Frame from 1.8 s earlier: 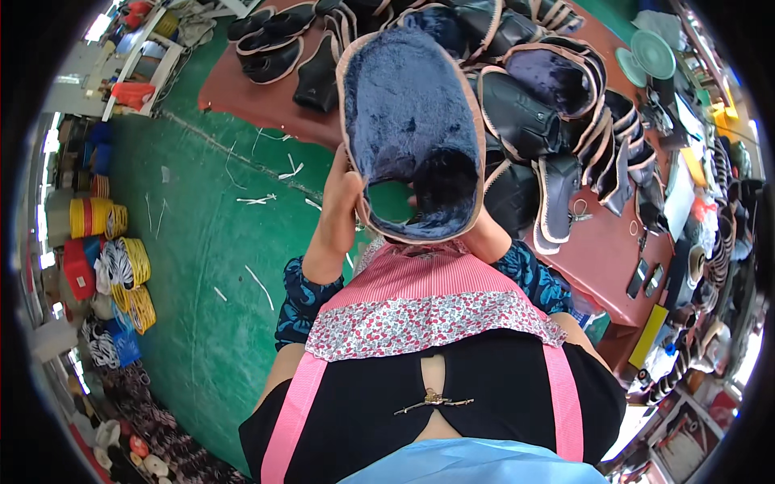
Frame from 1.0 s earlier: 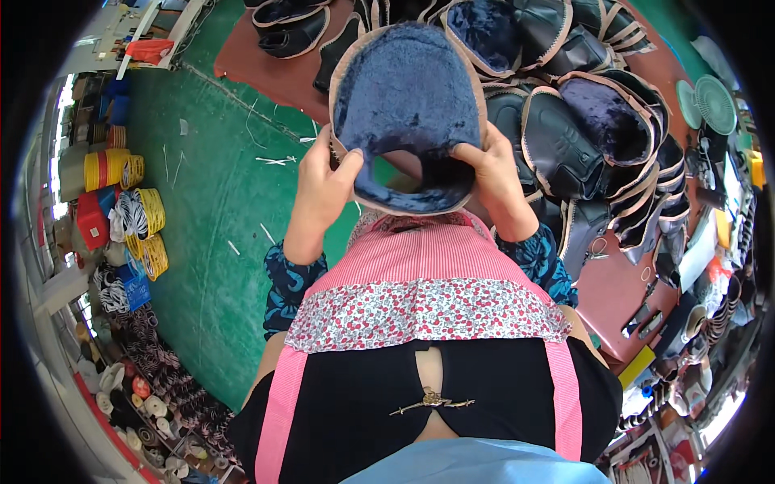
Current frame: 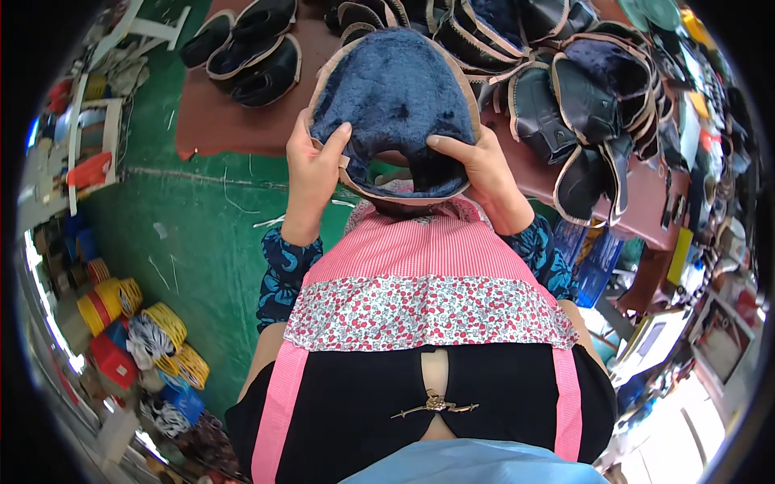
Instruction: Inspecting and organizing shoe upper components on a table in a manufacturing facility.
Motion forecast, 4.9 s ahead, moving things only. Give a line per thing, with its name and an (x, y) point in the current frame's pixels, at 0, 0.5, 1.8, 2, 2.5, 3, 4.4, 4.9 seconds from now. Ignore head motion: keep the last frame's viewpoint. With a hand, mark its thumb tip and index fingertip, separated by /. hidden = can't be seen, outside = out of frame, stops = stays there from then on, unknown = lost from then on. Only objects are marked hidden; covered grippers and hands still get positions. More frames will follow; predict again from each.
black shoe upper with navy fur lining: (395, 119) (400, 134) (404, 154) (404, 157) (399, 163) (393, 170) (361, 163) (352, 157)
left hand: (345, 122)/(335, 103) (344, 120)/(346, 103) (342, 139)/(346, 116) (339, 140)/(345, 120) (351, 161)/(343, 129) (351, 176)/(335, 140) (316, 198)/(305, 155) (308, 180)/(290, 149)
right hand: (434, 138)/(431, 121) (443, 154)/(438, 140) (439, 179)/(438, 159) (438, 186)/(438, 163) (441, 194)/(438, 171) (451, 176)/(437, 167) (426, 163)/(414, 158) (416, 153)/(404, 156)

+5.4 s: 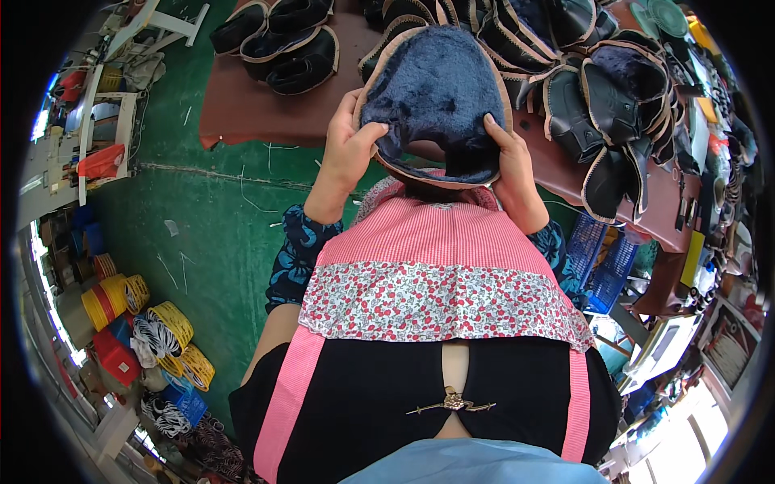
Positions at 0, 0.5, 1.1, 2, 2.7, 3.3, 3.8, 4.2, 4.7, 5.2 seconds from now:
black shoe upper with navy fur lining: (434, 110) (438, 98) (432, 92) (385, 94) (427, 89) (460, 67) (435, 74) (436, 77) (452, 85) (463, 141)
left hand: (381, 123)/(379, 93) (370, 98)/(390, 91) (386, 95)/(377, 75) (309, 100)/(342, 74) (382, 110)/(389, 86) (371, 90)/(373, 99) (429, 142)/(413, 138) (422, 150)/(407, 150) (401, 117)/(396, 131) (427, 182)/(447, 157)
right hand: (488, 114)/(475, 118) (497, 108)/(477, 108) (475, 118)/(462, 114) (449, 50)/(438, 26) (480, 84)/(464, 66) (492, 82)/(483, 67) (474, 84)/(465, 78) (461, 98)/(445, 98) (468, 98)/(463, 87) (485, 146)/(475, 144)

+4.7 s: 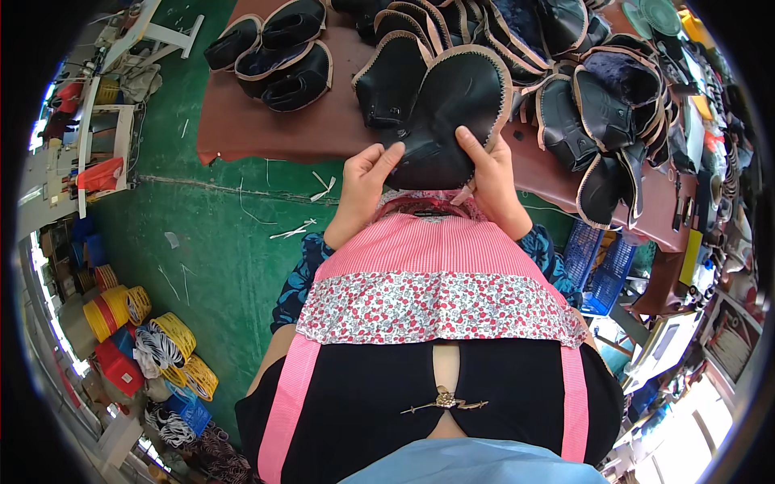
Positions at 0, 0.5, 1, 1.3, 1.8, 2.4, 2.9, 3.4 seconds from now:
black shoe upper with navy fur lining: (451, 121) (461, 165) (504, 149) (497, 135) stops
black fur-lined shoe upper with loose tan trim: (293, 23) (293, 23) (293, 23) (293, 23) (293, 23) (293, 23) (292, 8) (244, 18)
left hand: (401, 148)/(397, 162) (427, 204)/(445, 181) (439, 205)/(448, 176) (347, 161)/(350, 157) (232, 86)/(224, 80) (234, 44)/(229, 31) (259, 0)/outside (167, 55)/(187, 34)
right hand: (465, 129)/(460, 116) (481, 165)/(472, 162) (540, 150)/(540, 158) (480, 162)/(505, 151) (428, 184)/(434, 181) (334, 117)/(335, 109) (325, 83)/(330, 78) (244, 4)/outside

